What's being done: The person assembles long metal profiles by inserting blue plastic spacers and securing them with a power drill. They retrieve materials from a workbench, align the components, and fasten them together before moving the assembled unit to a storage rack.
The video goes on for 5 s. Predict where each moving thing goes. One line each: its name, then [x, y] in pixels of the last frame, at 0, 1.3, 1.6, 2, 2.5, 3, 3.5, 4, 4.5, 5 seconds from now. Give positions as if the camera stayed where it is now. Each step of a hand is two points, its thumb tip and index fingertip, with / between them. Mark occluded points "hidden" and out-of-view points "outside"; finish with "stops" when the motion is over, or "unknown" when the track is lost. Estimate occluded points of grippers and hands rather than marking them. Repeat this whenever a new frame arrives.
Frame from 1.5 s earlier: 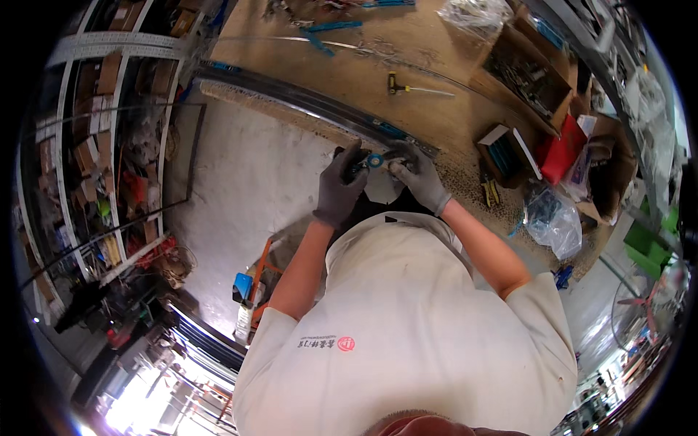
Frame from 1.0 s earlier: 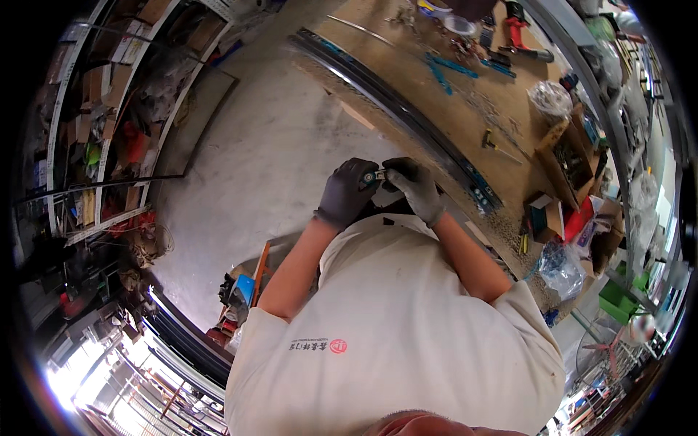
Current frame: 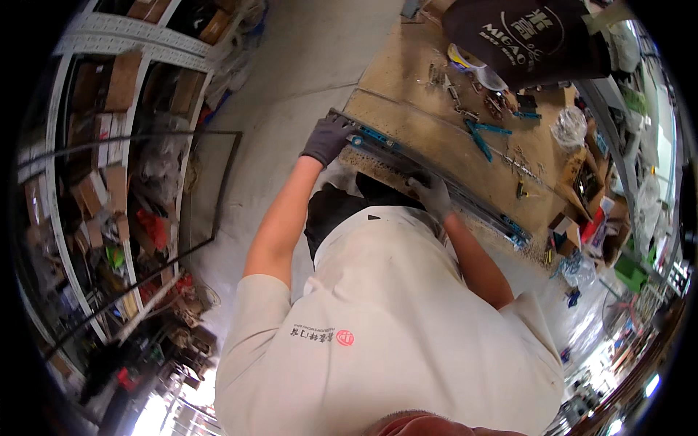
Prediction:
left hand: [346, 140]/[351, 131] [335, 139]/[344, 126] [311, 116]/[311, 106] [319, 125]/[311, 107] [309, 100]/[317, 104] [307, 106]/[308, 105] [322, 116]/[319, 106] [362, 133]/[359, 125] [355, 130]/[354, 121] [320, 159]/[319, 152]
right hand: [412, 180]/[412, 175] [393, 216]/[395, 212] [410, 217]/[408, 213] [401, 203]/[403, 199] [414, 228]/[412, 225] [496, 223]/[504, 222] [491, 219]/[498, 219] [440, 226]/[451, 218] [433, 242]/[439, 236] [511, 200]/[516, 196]

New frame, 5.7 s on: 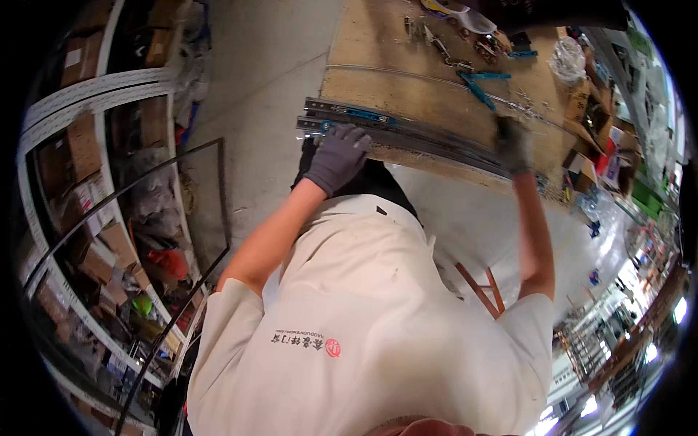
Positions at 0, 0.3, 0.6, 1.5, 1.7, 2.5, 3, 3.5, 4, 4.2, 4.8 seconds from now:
yellow and black T-handle hex key: [474, 116] [424, 103] [418, 98] hidden hidden [389, 89] [388, 88] [390, 113] [392, 137] [393, 125] [512, 135]
left hand: [359, 151]/[365, 137] [358, 118]/[361, 115] [363, 116]/[364, 116] [365, 117]/[365, 116] [363, 117]/[365, 114] [340, 110]/[325, 99] [344, 111]/[325, 100] [345, 111]/[327, 97] [333, 113]/[319, 103] [331, 113]/[317, 105] [257, 143]/[254, 145]
right hand: [496, 131]/[496, 121] [394, 130]/[405, 123] [390, 131]/[400, 122] [383, 123]/[398, 130] [385, 123]/[401, 130] [356, 121]/[367, 115] [357, 120]/[368, 116] [347, 114]/[363, 122] [338, 120]/[353, 129] [335, 108]/[350, 120] [487, 128]/[496, 121]

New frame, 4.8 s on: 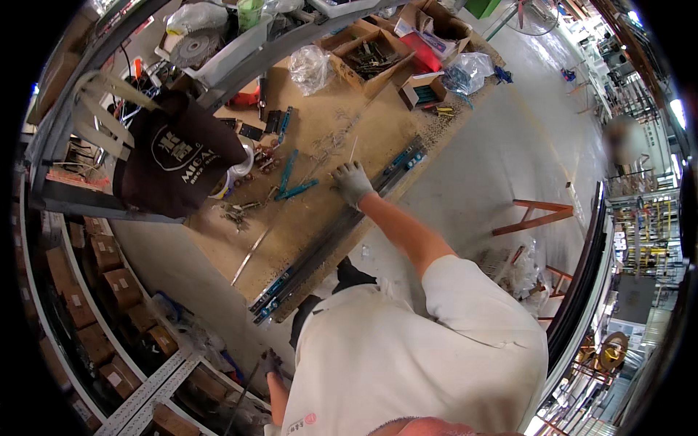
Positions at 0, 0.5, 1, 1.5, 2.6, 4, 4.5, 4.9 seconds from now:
yellow and black T-handle hex key: [350, 162] [334, 165] [334, 165] hidden hidden hidden hidden hidden
left hand: [267, 344]/[267, 346] [293, 303]/[289, 305] [310, 304]/[305, 303] [347, 356]/[341, 352] outside outside [545, 421]/[545, 418] [560, 407]/[562, 404]
right hand: [330, 189]/[330, 175] [395, 274]/[398, 271] [375, 368]/[376, 372] [378, 409]/[378, 406] outside outside outside outside

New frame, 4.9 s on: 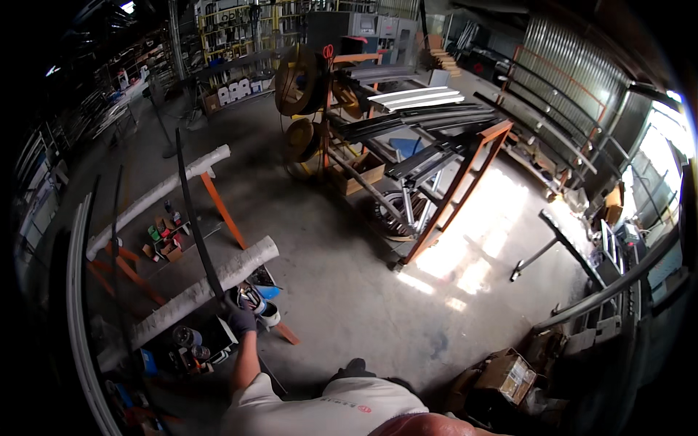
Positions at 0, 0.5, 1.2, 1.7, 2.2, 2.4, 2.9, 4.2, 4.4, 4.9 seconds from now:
blue cordless drill: hidden hidden hidden [229, 244] hidden hidden hidden [227, 219] [266, 234] [328, 282]
left hand: [242, 299]/[228, 294] [271, 256]/[260, 250] [263, 248]/[259, 249] [241, 233]/[245, 237] [160, 230]/[154, 231] [167, 232]/[160, 236] [171, 225]/[166, 228] [208, 177]/[206, 178] [251, 195]/[252, 196] [327, 266]/[329, 263]
right hand: [434, 407]/[436, 409] [418, 298]/[421, 302] [368, 218]/[368, 219] [245, 163]/[248, 164] [201, 164]/[200, 163] [204, 166]/[204, 164] [206, 169]/[206, 167] [208, 168]/[198, 170] [247, 179]/[243, 188] [309, 240]/[317, 254]

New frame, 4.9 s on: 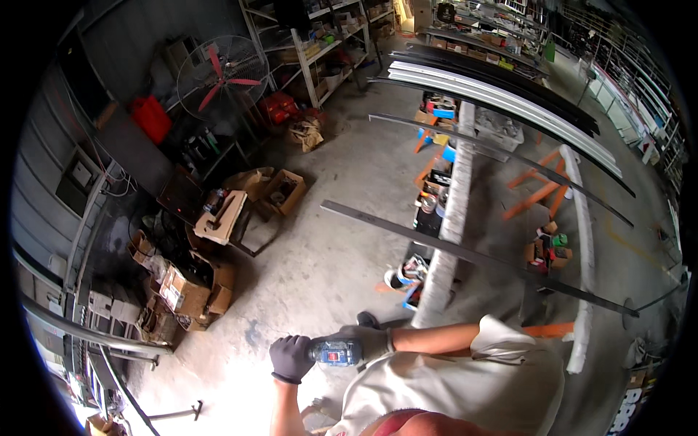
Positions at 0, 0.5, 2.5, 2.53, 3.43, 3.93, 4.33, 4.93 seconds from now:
blue cordless drill: [336, 351] [270, 274] [337, 83] [338, 83] [375, 52] [392, 45] [409, 39] [427, 39]
left hand: [310, 345]/[307, 347] [250, 236]/[243, 235] [332, 45]/[336, 46] [335, 44]/[338, 46] [375, 27]/[376, 29] [393, 23]/[396, 25] [410, 20]/[413, 21] [431, 20]/[433, 22]
right hand: [340, 362]/[317, 347] [261, 243]/[248, 226] [330, 56]/[333, 55] [333, 55]/[335, 55] [371, 32]/[376, 32] [393, 29]/[397, 29] [408, 21]/[413, 22] [428, 21]/[433, 22]

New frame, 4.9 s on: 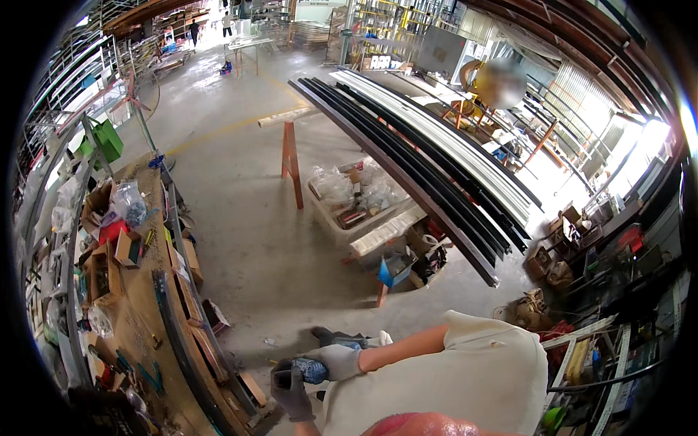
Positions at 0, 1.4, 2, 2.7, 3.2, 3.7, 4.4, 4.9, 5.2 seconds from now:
blue cordless drill: [310, 370] [191, 182] [200, 159] [201, 211] [212, 281] [178, 349] [179, 414] [178, 422] [177, 422]
left hand: [296, 371]/[288, 365] [187, 173]/[186, 172] [200, 151]/[197, 150] [197, 202]/[193, 204] [211, 273]/[201, 276] [175, 341]/[165, 348] [177, 418]/[169, 424] [177, 428]/[173, 433] [174, 429]/[175, 435]
right hand: [316, 375]/[294, 360] [192, 195]/[192, 189] [203, 167]/[198, 171] [211, 219]/[207, 223] [223, 282]/[219, 292] [190, 350]/[186, 362] [196, 412]/[192, 417] [192, 420]/[191, 421] [192, 421]/[192, 421]

